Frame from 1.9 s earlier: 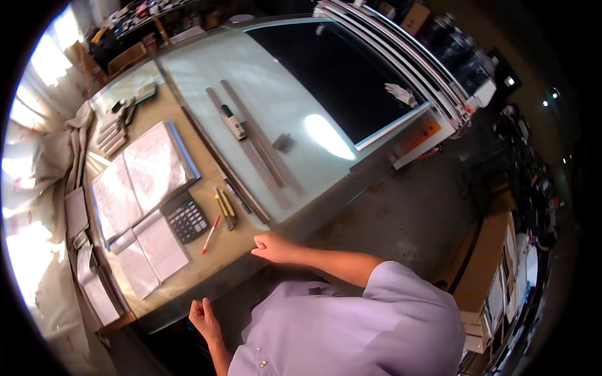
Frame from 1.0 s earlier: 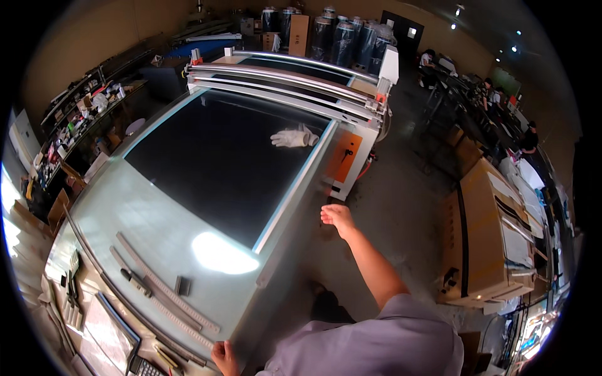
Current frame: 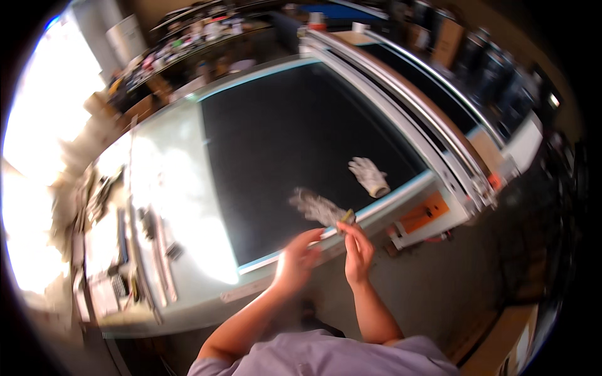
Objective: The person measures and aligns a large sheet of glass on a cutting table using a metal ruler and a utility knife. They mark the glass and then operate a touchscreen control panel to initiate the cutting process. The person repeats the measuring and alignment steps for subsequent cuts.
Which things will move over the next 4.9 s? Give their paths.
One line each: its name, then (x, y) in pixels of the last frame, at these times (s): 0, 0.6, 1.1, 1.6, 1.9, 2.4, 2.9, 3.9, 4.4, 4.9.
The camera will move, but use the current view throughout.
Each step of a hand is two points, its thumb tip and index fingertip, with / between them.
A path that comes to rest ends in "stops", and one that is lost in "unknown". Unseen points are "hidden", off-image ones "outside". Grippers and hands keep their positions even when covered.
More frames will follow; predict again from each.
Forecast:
left hand: (319, 250)/(322, 235) (273, 272)/(270, 272) (172, 278)/(173, 276) (153, 290)/(153, 288) (156, 281)/(157, 281) (245, 260)/(240, 261) (312, 239)/(313, 238) (292, 272)/(286, 272) (297, 266)/(292, 264) (269, 264)/(276, 250)
right hand: (348, 236)/(340, 226) (286, 249)/(260, 255) (178, 272)/(172, 265) (140, 253)/(138, 245) (156, 260)/(152, 242) (263, 241)/(264, 242) (373, 189)/(378, 185) (313, 244)/(298, 249) (320, 245)/(324, 237) (279, 267)/(288, 267)

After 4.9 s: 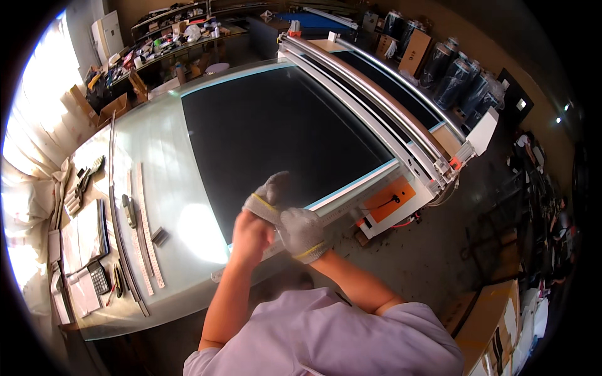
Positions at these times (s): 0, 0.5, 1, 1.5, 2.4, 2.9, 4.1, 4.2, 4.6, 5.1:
large black sheet with blue edges: (275, 136) (275, 136) (275, 136) (272, 156) (277, 156) (278, 159) (279, 163) (279, 163) (271, 166) (271, 157)
left hand: (269, 221)/(275, 207) (239, 209)/(251, 198) (206, 224)/(215, 225) (228, 255)/(231, 249) (243, 241)/(229, 239) (243, 241)/(229, 238) (244, 244)/(230, 243) (240, 241)/(233, 245) (235, 244)/(234, 247) (224, 250)/(225, 251)
right hand: (277, 224)/(285, 223) (237, 254)/(241, 252) (229, 271)/(230, 263) (262, 240)/(258, 229) (266, 231)/(263, 227) (266, 235)/(264, 228) (263, 240)/(263, 230) (263, 241)/(263, 230) (267, 237)/(269, 240) (315, 205)/(313, 211)

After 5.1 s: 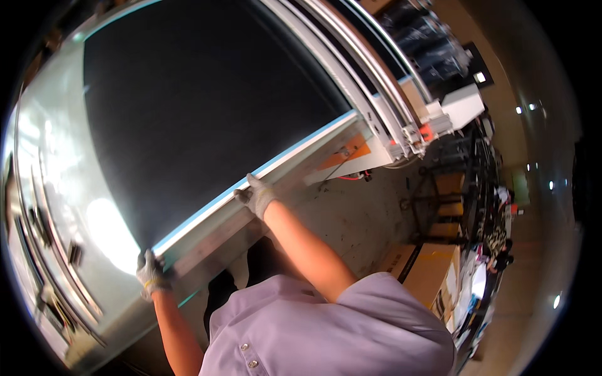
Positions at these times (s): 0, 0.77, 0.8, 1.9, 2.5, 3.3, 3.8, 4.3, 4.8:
large black sheet with blue edges: (193, 99) (205, 92) (204, 91) (197, 103) (197, 102) (201, 95) (200, 98) (198, 110) (198, 110)
left hand: (146, 248)/(147, 247) (131, 261)/(131, 259) (132, 262)/(131, 259) (154, 248)/(144, 246) (167, 243)/(150, 240) (168, 247)/(150, 241) (161, 245)/(159, 245) (163, 249)/(154, 244) (43, 226)/(33, 226)
right hand: (250, 172)/(247, 179) (327, 126)/(324, 130) (328, 125)/(325, 128) (179, 247)/(173, 237) (177, 244)/(167, 232) (180, 245)/(166, 232) (181, 245)/(165, 232) (209, 215)/(189, 210) (214, 218)/(196, 213)

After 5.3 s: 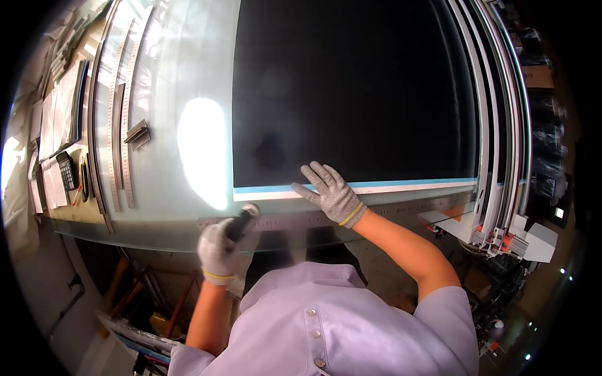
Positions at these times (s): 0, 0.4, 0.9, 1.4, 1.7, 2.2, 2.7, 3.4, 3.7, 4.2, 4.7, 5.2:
black and silver utility knife: (239, 225) (270, 204) (284, 180) (339, 215) (396, 129) stops
large black sheet with blue edges: (348, 80) (348, 80) (348, 80) (348, 80) (348, 80) (348, 80) (349, 56) stops
left hand: (230, 228)/(224, 213) (274, 204)/(264, 179) (288, 193)/(286, 151) (338, 214)/(331, 194) (399, 131)/(386, 112) (450, 188)/(458, 171) (455, 184)/(459, 170) (456, 184)/(460, 170) (459, 177)/(464, 167) (461, 181)/(463, 176) (457, 176)/(455, 171) (459, 177)/(457, 173)
right hand: (316, 193)/(295, 184) (303, 192)/(280, 183) (300, 197)/(285, 183) (444, 178)/(449, 161) (444, 176)/(451, 159) (460, 184)/(468, 170) (462, 184)/(467, 174) (465, 184)/(470, 173) (464, 184)/(470, 173) (463, 182)/(467, 172) stops

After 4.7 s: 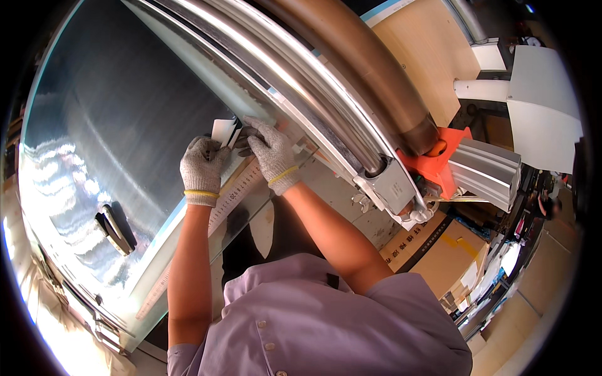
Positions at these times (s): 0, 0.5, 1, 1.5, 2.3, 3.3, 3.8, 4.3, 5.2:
black and silver utility knife: (114, 230) (114, 230) (114, 230) (114, 230) (114, 230) (114, 230) (114, 230) (114, 230) (207, 214)
large black sheet with blue edges: (115, 130) (113, 131) (115, 132) (115, 129) (117, 130) (116, 130) (116, 130) (116, 129) (110, 144)
left hand: (226, 150)/(217, 148) (224, 152)/(221, 147) (224, 154)/(225, 141) (230, 153)/(228, 147) (222, 152)/(222, 136) (227, 163)/(219, 127) (229, 164)/(221, 130) (237, 162)/(229, 142) (211, 209)/(189, 193)
right hand: (249, 137)/(244, 120) (242, 140)/(245, 119) (239, 142)/(238, 151) (241, 142)/(239, 153) (235, 151)/(236, 152) (239, 147)/(244, 152) (239, 150)/(239, 148) (237, 150)/(238, 152) (241, 139)/(242, 147)

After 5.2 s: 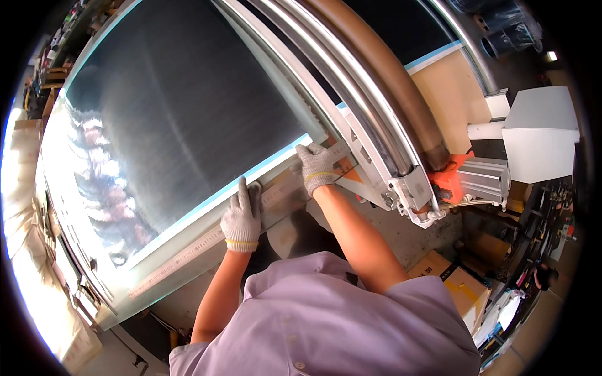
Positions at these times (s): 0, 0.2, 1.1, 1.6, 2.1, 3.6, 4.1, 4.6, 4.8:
black and silver utility knife: (253, 199) (249, 184) (218, 230) (105, 285) (91, 266) hidden hidden hidden hidden
large black sheet with blue edges: (169, 118) (163, 106) (170, 94) (176, 93) (175, 103) stops
long steel ruler: (240, 223) (240, 223) (240, 223) (240, 223) (240, 223) (199, 181) (222, 162) (230, 153) (218, 165)
left hand: (255, 198)/(240, 178) (252, 186)/(239, 166) (223, 220)/(210, 202) (106, 280)/(103, 277) (123, 275)/(113, 270) (151, 236)/(147, 220) (147, 239)/(141, 218) (145, 240)/(138, 222) (150, 238)/(143, 219)
right hand: (298, 145)/(296, 152) (296, 146)/(294, 152) (270, 146)/(269, 151) (190, 202)/(198, 197) (203, 201)/(210, 200) (255, 159)/(276, 138) (272, 145)/(290, 123) stops

